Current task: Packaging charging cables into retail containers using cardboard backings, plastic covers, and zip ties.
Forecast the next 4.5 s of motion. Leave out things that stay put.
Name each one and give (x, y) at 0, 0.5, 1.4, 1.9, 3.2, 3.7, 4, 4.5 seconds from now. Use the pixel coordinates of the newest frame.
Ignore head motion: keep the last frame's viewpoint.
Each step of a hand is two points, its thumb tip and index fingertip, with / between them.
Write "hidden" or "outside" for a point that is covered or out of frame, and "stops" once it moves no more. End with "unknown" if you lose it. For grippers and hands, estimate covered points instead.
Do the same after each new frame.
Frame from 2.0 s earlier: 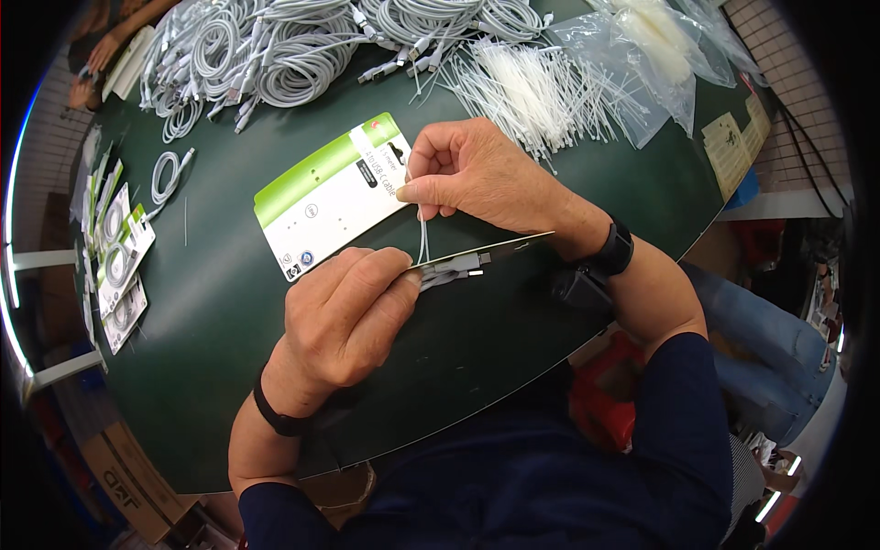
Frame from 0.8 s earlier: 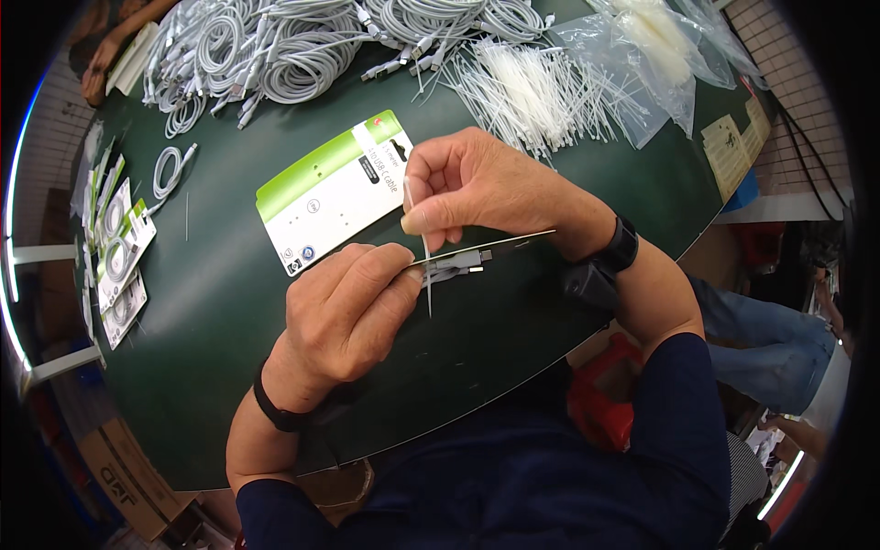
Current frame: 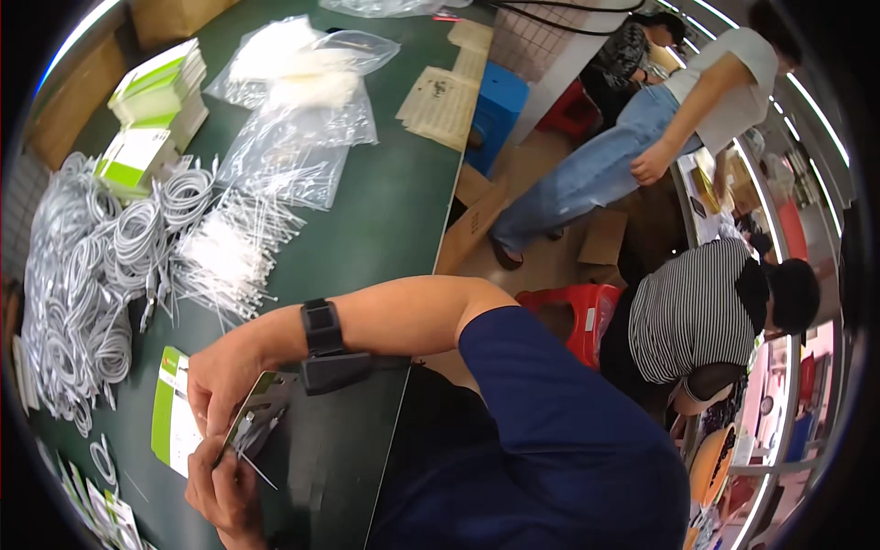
green and white backing card: (256, 412) (259, 418) (246, 402) (268, 411) (296, 406) (294, 397) (268, 399) (276, 395)
coiled white charging cable: (252, 432) (255, 437) (229, 433) (249, 437) (272, 430) (272, 421) (249, 422) (257, 420)
left hand: (228, 455)/(228, 458) (230, 455)/(227, 450) (208, 427)/(200, 412) (225, 427)/(218, 411) (245, 420)/(238, 415) (244, 412)/(237, 407) (222, 412)/(215, 410) (238, 401)/(228, 394)
right hand: (221, 442)/(219, 438) (224, 443)/(208, 433) (235, 311)/(230, 304) (559, 232)/(595, 165) (511, 113)/(509, 117) (462, 252)/(455, 227) (333, 329)/(335, 320) (329, 333)/(333, 326)

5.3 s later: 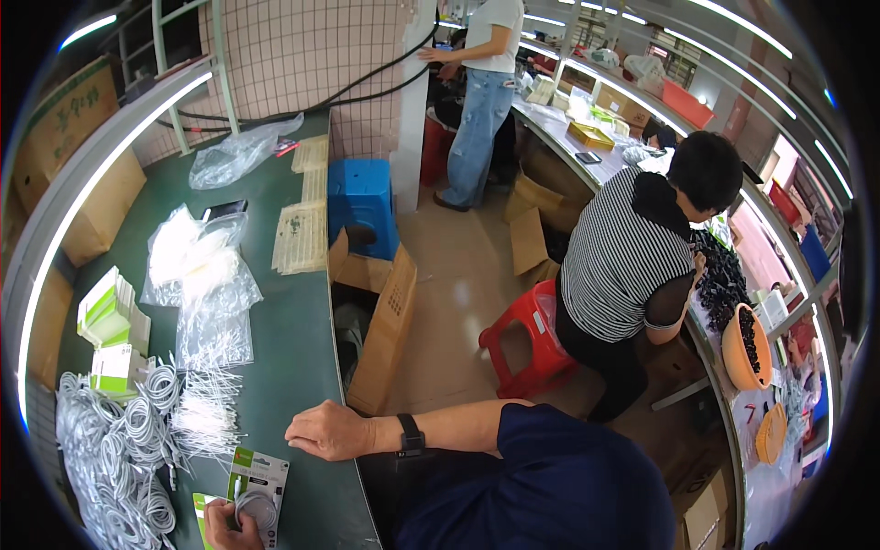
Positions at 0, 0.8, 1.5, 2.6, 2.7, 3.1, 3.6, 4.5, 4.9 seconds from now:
green and white backing card: (256, 495) (252, 498) (255, 496) (258, 532) (259, 531) (262, 532) (264, 531) (272, 546) (271, 543)
coiled white charging cable: (256, 513) (252, 517) (255, 515) (256, 537) (257, 537) (260, 537) (261, 536) (268, 547) (265, 549)
left hand: (244, 515)/(233, 507) (234, 516)/(223, 507) (232, 519)/(225, 519) (245, 541)/(233, 536) (245, 539)/(234, 534) (247, 538)/(238, 534) (249, 539)/(241, 534) (240, 538)/(227, 535) (241, 538)/(232, 544)
right hand: (293, 444)/(294, 438) (293, 443)/(295, 439) (252, 452)/(243, 452) (212, 523)/(206, 520) (210, 524)/(205, 521) (207, 523)/(203, 521) (208, 521)/(202, 517) (236, 539)/(231, 539) (242, 544)/outside

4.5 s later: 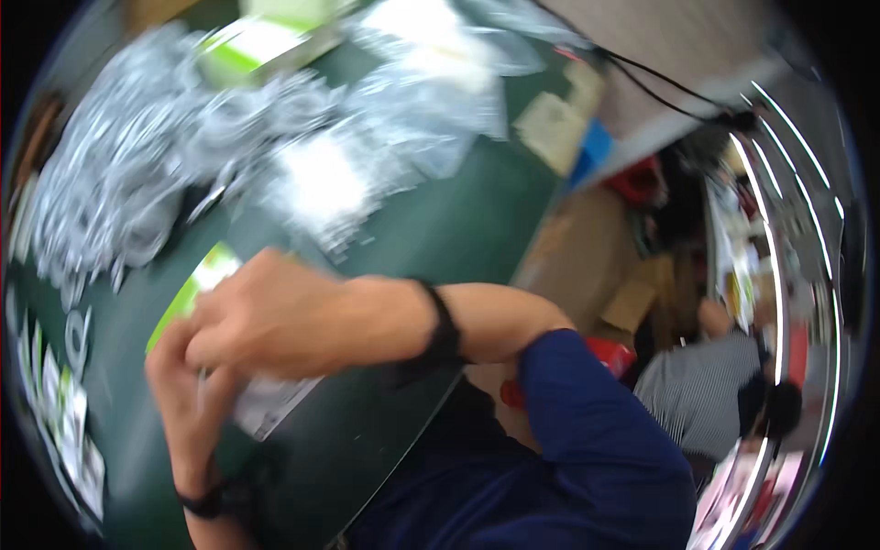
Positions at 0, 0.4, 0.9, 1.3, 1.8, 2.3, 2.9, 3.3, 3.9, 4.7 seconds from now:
green and white backing card: (272, 392) (255, 371) (244, 374) (243, 381) (237, 384) (233, 382) (235, 384) (236, 385) (239, 387) (246, 392)
coiled white charging cable: (264, 389) (242, 375) (232, 376) (231, 379) (226, 380) (222, 379) (221, 381) (223, 382) stops
left hand: (238, 356)/(217, 333) (224, 342)/(205, 339) (216, 341)/(204, 327) (214, 343)/(201, 327) (215, 342)/(200, 325) (207, 344)/(196, 324) (202, 339)/(196, 334) (203, 334)/(195, 332) (209, 341)/(199, 328) (212, 338)/(201, 324)
right hand: (234, 355)/(227, 351) (238, 371)/(223, 375) (230, 358)/(223, 364) (223, 356)/(217, 361) (220, 361)/(213, 362) (219, 362)/(211, 364) (218, 368)/(208, 365) (220, 368)/(215, 367) (219, 370)/(218, 369) (226, 371)/(222, 376)

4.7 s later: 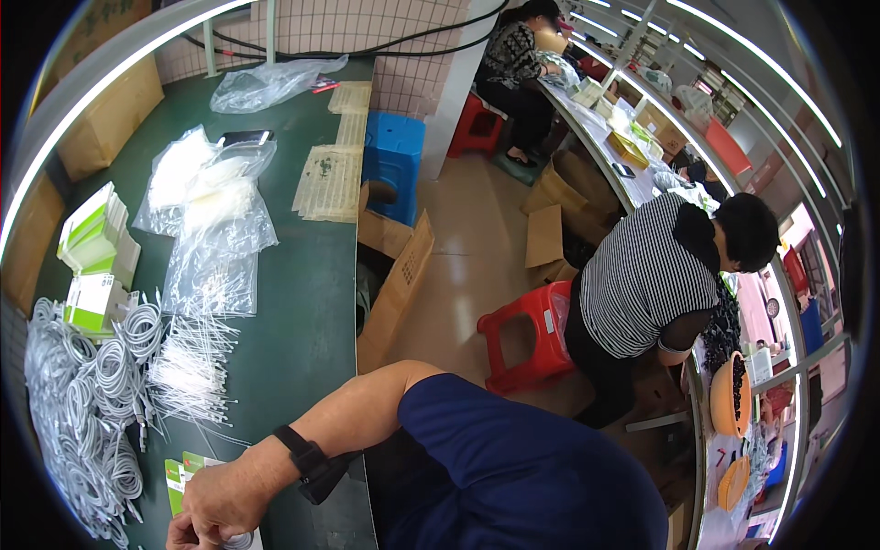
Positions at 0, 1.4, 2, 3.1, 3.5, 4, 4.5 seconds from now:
green and white backing card: (252, 539) hidden hidden hidden (238, 497) (240, 504) (235, 519)
coiled white charging cable: (238, 542) hidden hidden hidden (238, 501) (238, 508) (233, 522)
left hand: (203, 517)/(196, 512) (202, 508)/(200, 508) (207, 514)/(202, 507) (209, 512)/(205, 502) (214, 495)/(206, 479) (222, 504)/(213, 488) (213, 523)/(205, 503)
right hand: (230, 533)/(230, 537) (220, 534)/(206, 527) (210, 535)/(201, 529) (215, 520)/(209, 518) (212, 495)/(209, 500) (223, 511)/(220, 520) (209, 520)/(202, 519)

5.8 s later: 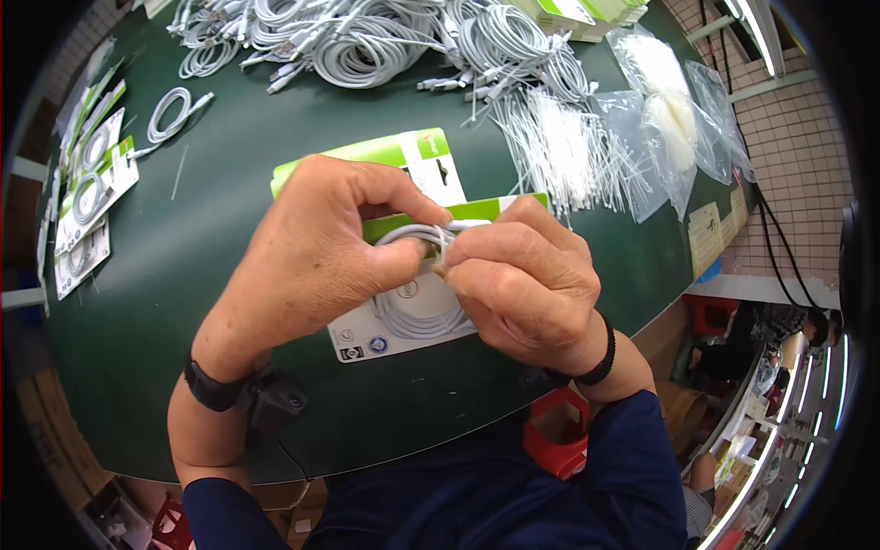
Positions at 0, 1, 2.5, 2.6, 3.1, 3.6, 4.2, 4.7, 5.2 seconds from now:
green and white backing card: (433, 280) (456, 294) (522, 305) (516, 306) (493, 307) (487, 268) (459, 255) (452, 237) (438, 188)
coiled white charging cable: (421, 280) (441, 301) (527, 313) (520, 315) (498, 315) (453, 281) (435, 263) (434, 255) (418, 231)
white zip tie: (441, 242) (461, 261) (479, 267) (477, 270) (464, 266) (469, 238) (461, 261) hidden hidden
left hand: (400, 250)/(431, 228) (429, 274)/(455, 249) (467, 331)/(505, 299) (467, 333)/(503, 303) (462, 326)/(470, 314) (434, 284)/(449, 259) (413, 264)/(430, 240) (399, 254)/(426, 236) (398, 219)/(393, 173)
right hand: (462, 270)/(464, 278) (475, 297)/(480, 279) (486, 240)/(495, 242) (483, 246)/(494, 249) (463, 232)/(472, 238) (498, 181)/(499, 192) (487, 246)/(488, 233) (473, 245)/(477, 232) (496, 211)/(518, 180)

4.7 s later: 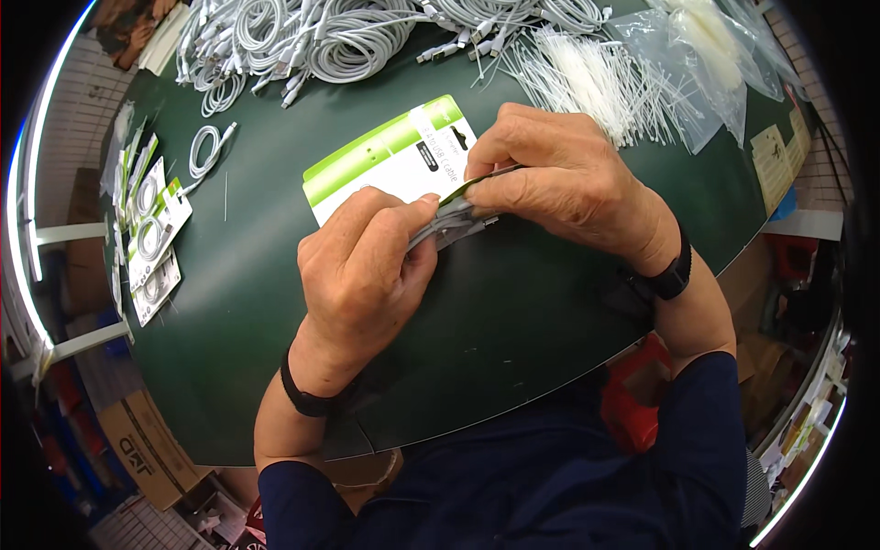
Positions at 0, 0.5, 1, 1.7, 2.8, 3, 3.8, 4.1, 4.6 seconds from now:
green and white backing card: (461, 201) (436, 154) (452, 160) (452, 150) (448, 170) (428, 148) (445, 164) (449, 158) (461, 172)
coiled white charging cable: (445, 223) (426, 201) (435, 204) (436, 195) (458, 195) (437, 170) (455, 181) (451, 186) (471, 187)
left hand: (416, 228)/(428, 206) (404, 194)/(384, 152) (423, 192)/(402, 158) (421, 180)/(397, 136) (426, 203)/(450, 136) (413, 145)/(402, 70) (438, 150)/(424, 113) (450, 148)/(437, 112) (452, 166)/(428, 133)
right hand: (488, 205)/(483, 191) (492, 164)/(490, 126) (476, 174)/(451, 155) (480, 157)/(465, 135) (473, 203)/(426, 125) (484, 174)/(479, 78) (479, 163)/(475, 76) (475, 152)/(467, 95) (488, 156)/(491, 116)

